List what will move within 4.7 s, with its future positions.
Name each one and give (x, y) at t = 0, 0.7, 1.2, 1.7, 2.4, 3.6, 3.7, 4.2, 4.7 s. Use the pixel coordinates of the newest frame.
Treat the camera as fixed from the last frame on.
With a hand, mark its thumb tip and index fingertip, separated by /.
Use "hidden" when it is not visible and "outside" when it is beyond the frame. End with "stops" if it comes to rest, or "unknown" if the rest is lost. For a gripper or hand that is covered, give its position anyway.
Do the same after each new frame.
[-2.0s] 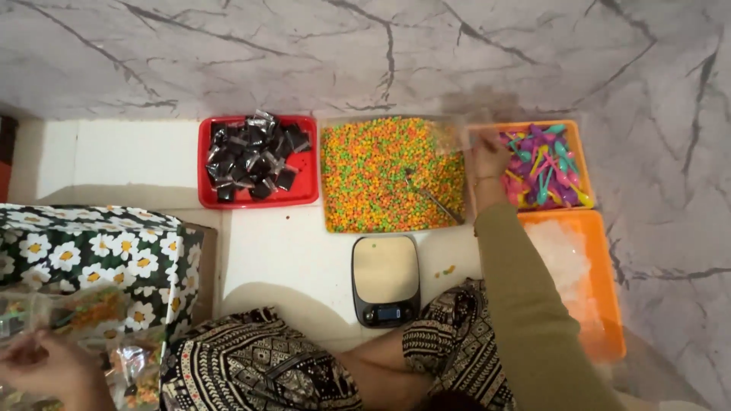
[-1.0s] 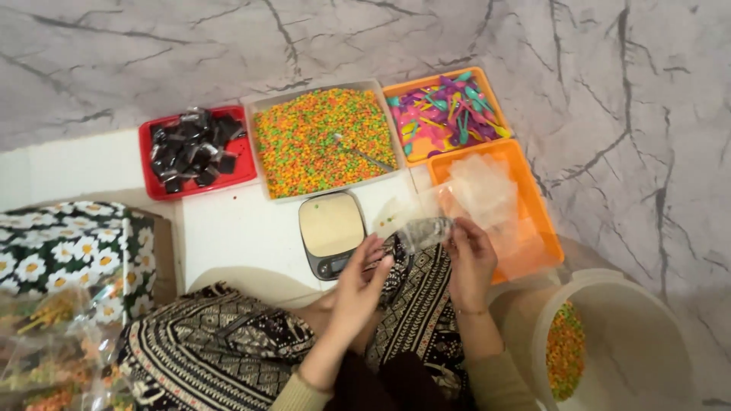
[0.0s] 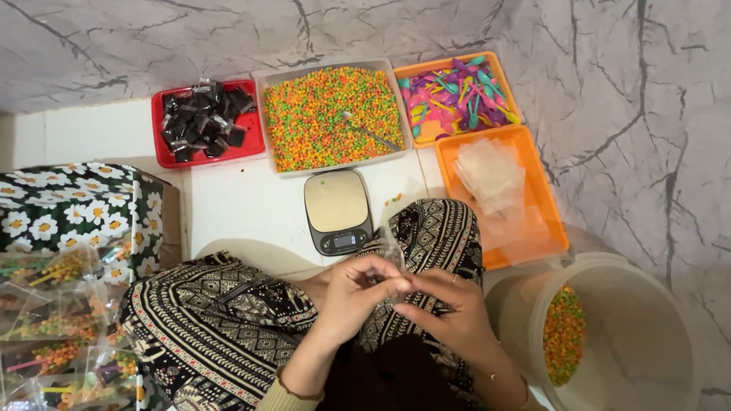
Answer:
clear zip bag: (392, 253) (392, 257) (401, 243) (417, 181) (408, 144) (343, 227) (343, 234) (339, 233) (307, 205)
yellow plastic spoon: hidden hidden hidden hidden hidden (356, 222) (347, 228) (329, 216) (312, 205)
left hand: (406, 285)/(403, 280) (400, 277)/(389, 285) (395, 268)/(387, 268) (421, 207)/(419, 165) (420, 160)/(407, 122) (365, 244)/(342, 199) (365, 250)/(347, 208) (362, 251)/(333, 207) (331, 216)/(313, 180)
right hand: (401, 312)/(400, 279) (411, 276)/(409, 260) (424, 252)/(422, 252) (458, 168)/(455, 170) (440, 89)/(438, 79) (361, 225)/(366, 206) (353, 234)/(356, 213) (360, 229)/(369, 223) (370, 185)/(368, 166)

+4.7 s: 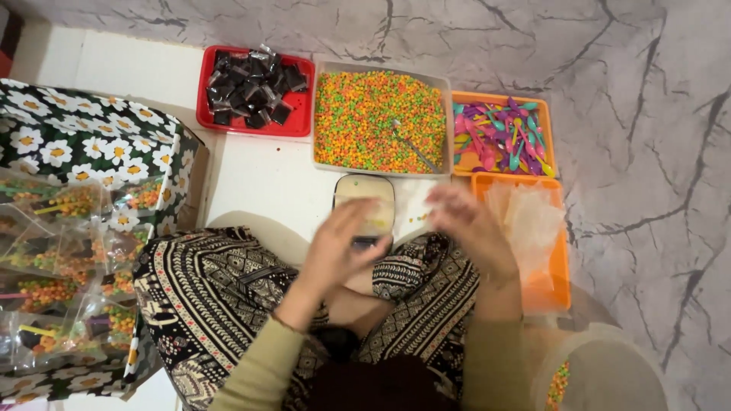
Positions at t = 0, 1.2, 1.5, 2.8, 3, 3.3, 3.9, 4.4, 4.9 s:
clear zip bag: (368, 221) (335, 124) (350, 123) (348, 127) (358, 123) (354, 119) (344, 127) (361, 127) (350, 121)
yellow plastic spoon: (372, 223) (338, 128) (347, 128) (347, 136) (349, 132) (353, 126) hidden hidden hidden
metal spoon: (413, 147) (403, 135) (415, 98) (410, 114) (403, 102) (410, 91) (409, 139) (389, 104) (408, 141)
left hand: (388, 239)/(381, 199) (347, 138)/(332, 100) (359, 135)/(341, 103) (357, 146)/(338, 108) (366, 141)/(346, 105) (362, 129)/(351, 105) (354, 144)/(335, 109) (370, 145)/(352, 110) (362, 132)/(344, 107)
right hand: (433, 217)/(430, 195) (423, 126)/(417, 133) (447, 86)/(438, 95) (439, 106)/(431, 112) (430, 88)/(417, 99) (442, 92)/(430, 95) (434, 130)/(425, 137) (401, 100)/(395, 104) (421, 131)/(413, 141)

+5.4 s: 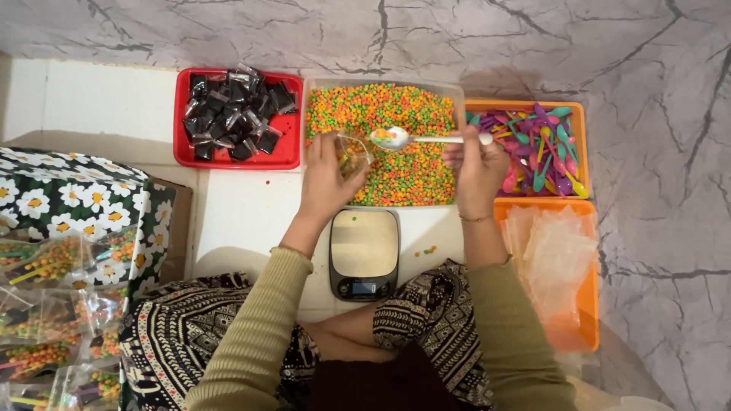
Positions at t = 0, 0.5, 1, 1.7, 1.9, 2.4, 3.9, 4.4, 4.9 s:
clear zip bag: (351, 155) (345, 155) (341, 159) (350, 161) (357, 174) (362, 277) (377, 245) stops
metal spoon: (427, 139) (427, 148) (429, 147) (425, 155) (416, 171) (416, 155) stops
left hand: (365, 171)/(340, 135) (354, 161)/(342, 145) (359, 174)/(334, 144) (364, 171)/(345, 149) (376, 182)/(355, 156) (399, 295)/(342, 228) (317, 280)/(308, 267) (316, 280)/(310, 268) (315, 283)/(314, 270)
right hand: (471, 128)/(455, 134) (439, 141)/(431, 148) (465, 139)/(453, 143) (446, 157)/(439, 159) (436, 175)/(459, 153) (395, 270)/(384, 251) (407, 239)/(422, 220) (446, 225)/(449, 214) (411, 226)/(418, 221)

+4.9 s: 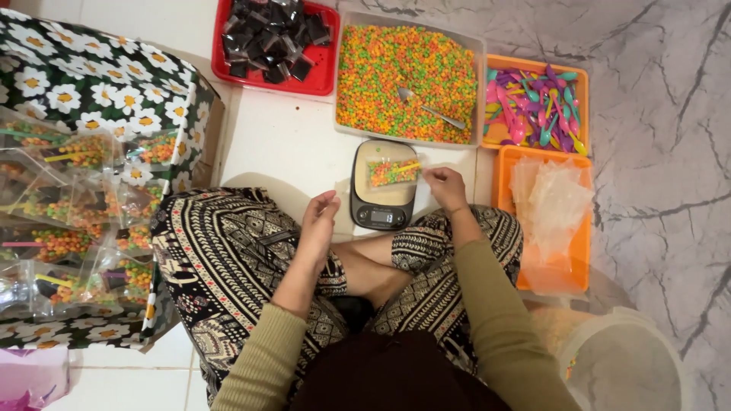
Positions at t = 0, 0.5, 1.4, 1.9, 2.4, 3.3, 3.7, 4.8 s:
clear zip bag: (394, 172) (281, 117) (206, 100) (272, 149) (408, 261) (514, 351) (487, 341) (456, 314)
yellow plastic spoon: (404, 169) hidden hidden hidden hidden (480, 320) (474, 314) (450, 292)
small dark sachet: hidden hidden (273, 43) (309, 146) (407, 238) (503, 304) (494, 299) (463, 284)
left hand: (339, 198)/(335, 192) (331, 146)/(305, 99) (277, 127)/(241, 101) (322, 168)/(289, 125) (428, 266)/(409, 209) (476, 306)/(471, 290) (465, 305)/(464, 297) (449, 280)/(453, 274)
right hand: (420, 173)/(426, 171) (309, 141)/(313, 129) (273, 56)/(277, 54) (327, 153)/(327, 147) (420, 258)/(414, 253) (493, 309)/(512, 294) (484, 301)/(483, 292) (464, 272)/(471, 268)

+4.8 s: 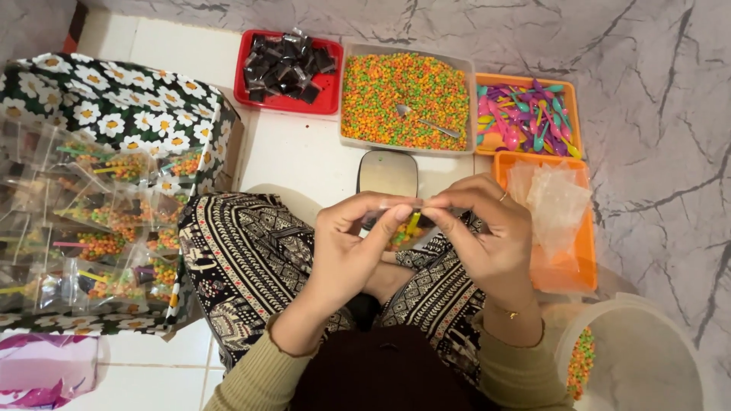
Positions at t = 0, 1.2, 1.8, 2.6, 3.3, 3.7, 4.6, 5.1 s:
clear zip bag: (409, 224) (96, 206) (82, 196) (61, 193) (78, 197) hidden hidden hidden
yellow plastic spoon: (412, 223) (85, 205) (82, 198) (78, 196) (74, 194) hidden hidden hidden
left hand: (413, 215)/(415, 208) (95, 204)/(98, 204) (170, 194)/(115, 203) (109, 202)/(99, 209) (127, 226)/(86, 193) (222, 183)/(167, 155) (324, 191)/(321, 181) (468, 214)/(469, 208)
right hand: (427, 212)/(431, 206) (306, 280)/(296, 259) (311, 251)/(304, 236) (335, 241)/(329, 230) (336, 246)/(331, 236) (375, 231)/(375, 224) (523, 230)/(539, 224) (567, 224)/(564, 219)

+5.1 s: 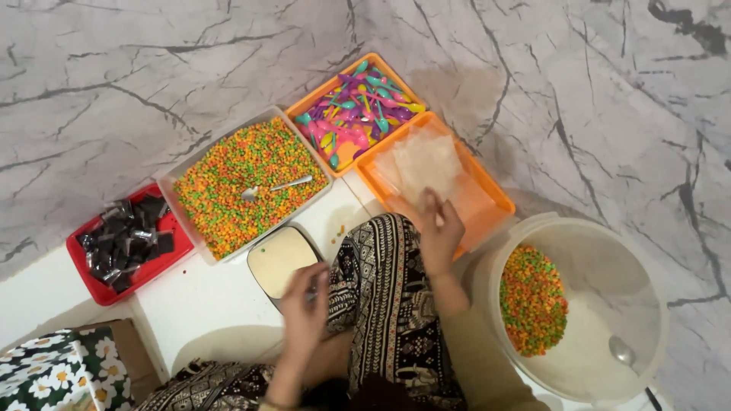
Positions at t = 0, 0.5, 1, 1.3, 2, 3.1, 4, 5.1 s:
metal spoon: (278, 187) (278, 187) (278, 187) (278, 187) (278, 187) (278, 187) (278, 187) (303, 193)
clear zip bag: (432, 203) (388, 235) (368, 257) (360, 254) (348, 269) (334, 225) (320, 230) (239, 258)
purple plastic spoon: hidden hidden hidden hidden hidden hidden (335, 215) (240, 262)
left hand: (327, 275)/(328, 264) (372, 261)/(369, 235) (377, 276)/(378, 275) (379, 283)/(374, 284) (355, 284)/(353, 297) (360, 240)/(327, 197) (342, 247)/(303, 218) (275, 258)/(222, 241)
right hand: (427, 201)/(429, 191) (391, 271)/(387, 255) (375, 295)/(378, 260) (386, 293)/(373, 270) (364, 275)/(355, 256) (379, 131)/(378, 125) (346, 210)/(356, 183) (325, 189)/(328, 185)

